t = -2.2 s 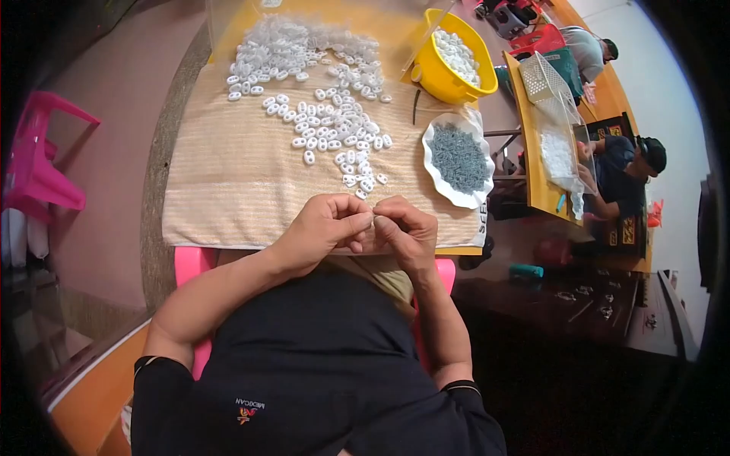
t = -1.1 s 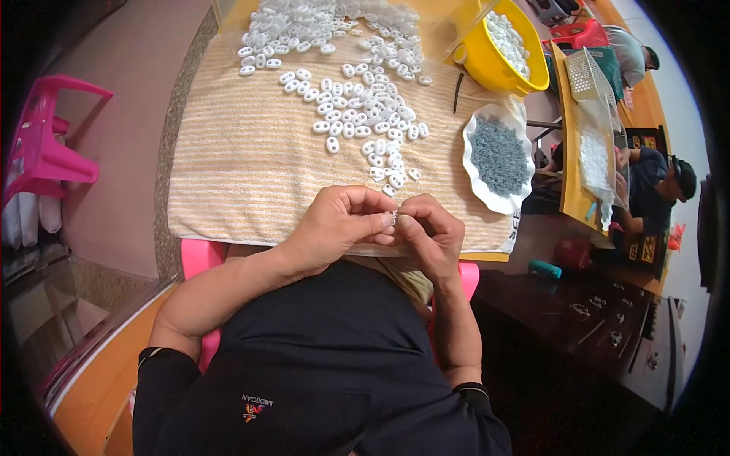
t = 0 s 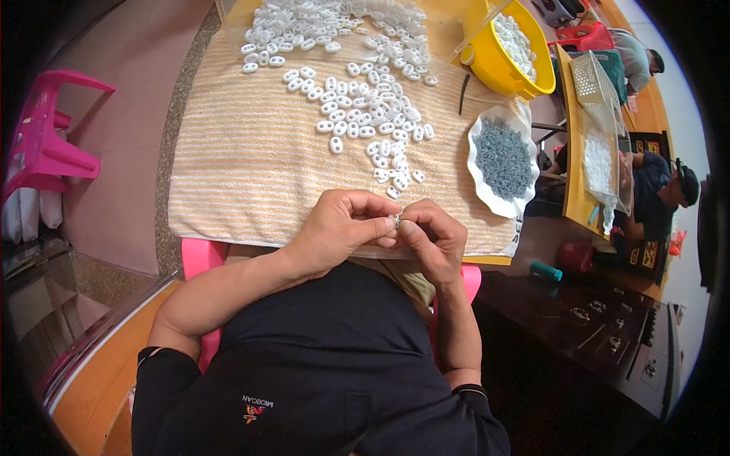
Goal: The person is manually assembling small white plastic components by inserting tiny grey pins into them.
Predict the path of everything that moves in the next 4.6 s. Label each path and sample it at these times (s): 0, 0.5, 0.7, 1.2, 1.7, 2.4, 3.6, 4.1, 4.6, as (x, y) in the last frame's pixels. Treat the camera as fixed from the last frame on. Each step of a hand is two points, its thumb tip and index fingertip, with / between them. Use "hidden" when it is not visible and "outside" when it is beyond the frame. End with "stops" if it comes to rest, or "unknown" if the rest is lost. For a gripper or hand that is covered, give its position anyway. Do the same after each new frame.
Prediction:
small white plastic insert: (396, 221) (395, 221) (395, 222) (394, 223) (393, 222) (387, 202) stops
right hand: (403, 227)/(403, 227) (407, 224)/(405, 226) (406, 225)/(404, 226) (405, 223)/(402, 224) (402, 223)/(397, 225) (408, 194)/(410, 184) (406, 193)/(402, 182) (407, 194)/(410, 182) (402, 205)/(401, 188)

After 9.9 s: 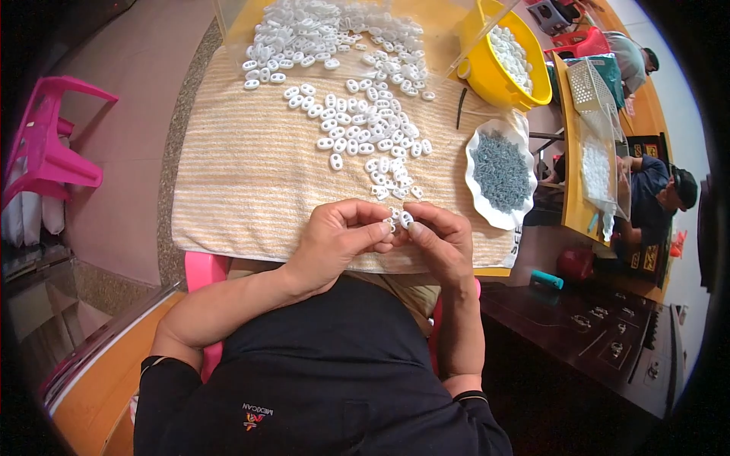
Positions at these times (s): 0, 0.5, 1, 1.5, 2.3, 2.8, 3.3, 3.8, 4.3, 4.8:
white oval two-hole plastic shell: (406, 219) (407, 219) (403, 220) (400, 222) (401, 223) (404, 231) (401, 241) (403, 233) (518, 123) hidden
left hand: (384, 225)/(390, 217) (385, 227)/(390, 219) (385, 228)/(390, 219) (386, 227)/(390, 219) (389, 228)/(393, 221) (394, 234)/(394, 226) (396, 243)/(394, 237) (396, 237)/(396, 236) (392, 230)/(392, 231) (385, 214)/(382, 215)
right hand: (413, 228)/(404, 208) (414, 227)/(406, 206) (409, 228)/(403, 207) (406, 231)/(399, 211) (405, 232)/(399, 215) (407, 238)/(400, 220) (405, 249)/(399, 232) (402, 243)/(399, 230) (516, 135)/(517, 125) (457, 156)/(459, 145)

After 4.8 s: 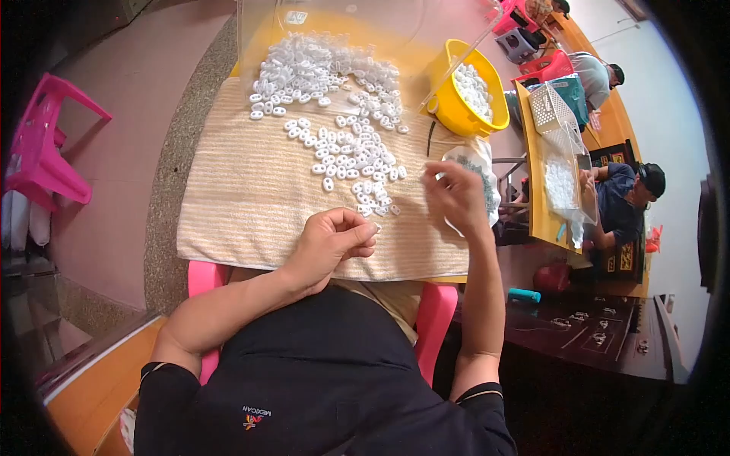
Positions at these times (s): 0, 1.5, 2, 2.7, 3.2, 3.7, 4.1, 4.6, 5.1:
tiny grey pin: hidden hidden hidden hidden hidden hidden hidden (441, 215) (383, 238)
right hand: (429, 179)/(430, 171) (383, 235)/(378, 227) (377, 239)/(380, 234) (461, 209)/(463, 202) (460, 206)/(461, 207) (464, 211)/(466, 210) (468, 210)/(469, 209) (442, 219)/(441, 221) (388, 241)/(386, 240)

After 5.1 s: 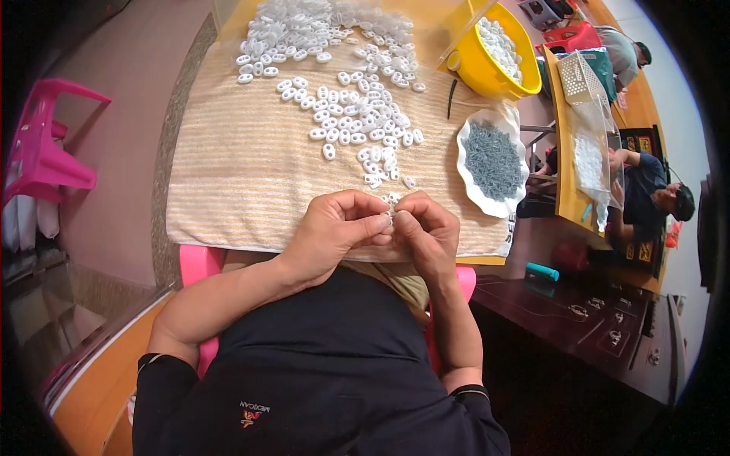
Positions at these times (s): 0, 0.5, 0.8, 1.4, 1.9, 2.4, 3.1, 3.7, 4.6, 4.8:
small white plastic insert: (389, 215) (388, 215) (387, 216) (387, 216) (385, 219) (389, 217) (363, 179) (352, 166) (355, 172) (357, 172)
left hand: (382, 217)/(387, 211) (383, 218)/(386, 209) (382, 219)/(385, 210) (380, 221)/(387, 210) (382, 224)/(387, 216) (382, 222)/(389, 214) (357, 181)/(360, 173) (345, 169)/(349, 161) (350, 175)/(354, 166) (350, 175)/(354, 166)
right hand: (399, 216)/(397, 215) (397, 217)/(396, 217) (394, 218)/(395, 218) (397, 217)/(395, 219) (393, 219)/(392, 220) (398, 219)/(394, 218) (408, 204)/(408, 193) (379, 187)/(380, 176) (383, 162)/(386, 153) (377, 157)/(380, 146)

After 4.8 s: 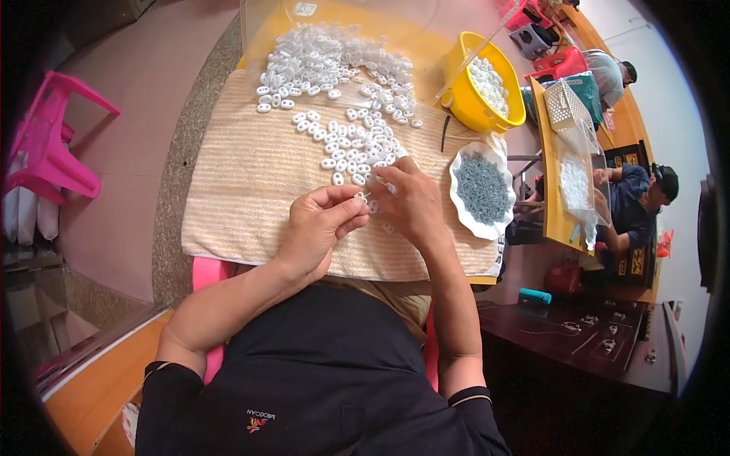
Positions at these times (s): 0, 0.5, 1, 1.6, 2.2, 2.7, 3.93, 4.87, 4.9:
small white plastic insert: (362, 198) (361, 197) (368, 200) (365, 201) (364, 205) (361, 205) (368, 210) stops
white oval two-hole plastic shell: hidden (394, 187) (378, 204) (374, 206) (374, 211) stops
left hand: (356, 201)/(359, 193) (355, 199)/(357, 190) (360, 205)/(362, 196) (358, 205)/(360, 196) (356, 209)/(358, 199) (355, 208)/(357, 199) (361, 214)/(364, 205) stops
right hand: (379, 185)/(381, 176) (380, 190)/(384, 180) (382, 209)/(378, 196) (377, 215)/(375, 200) (384, 217)/(380, 204) (377, 219)/(372, 198) (386, 218)/(381, 197) (383, 221)/(377, 203) (383, 221)/(377, 203)

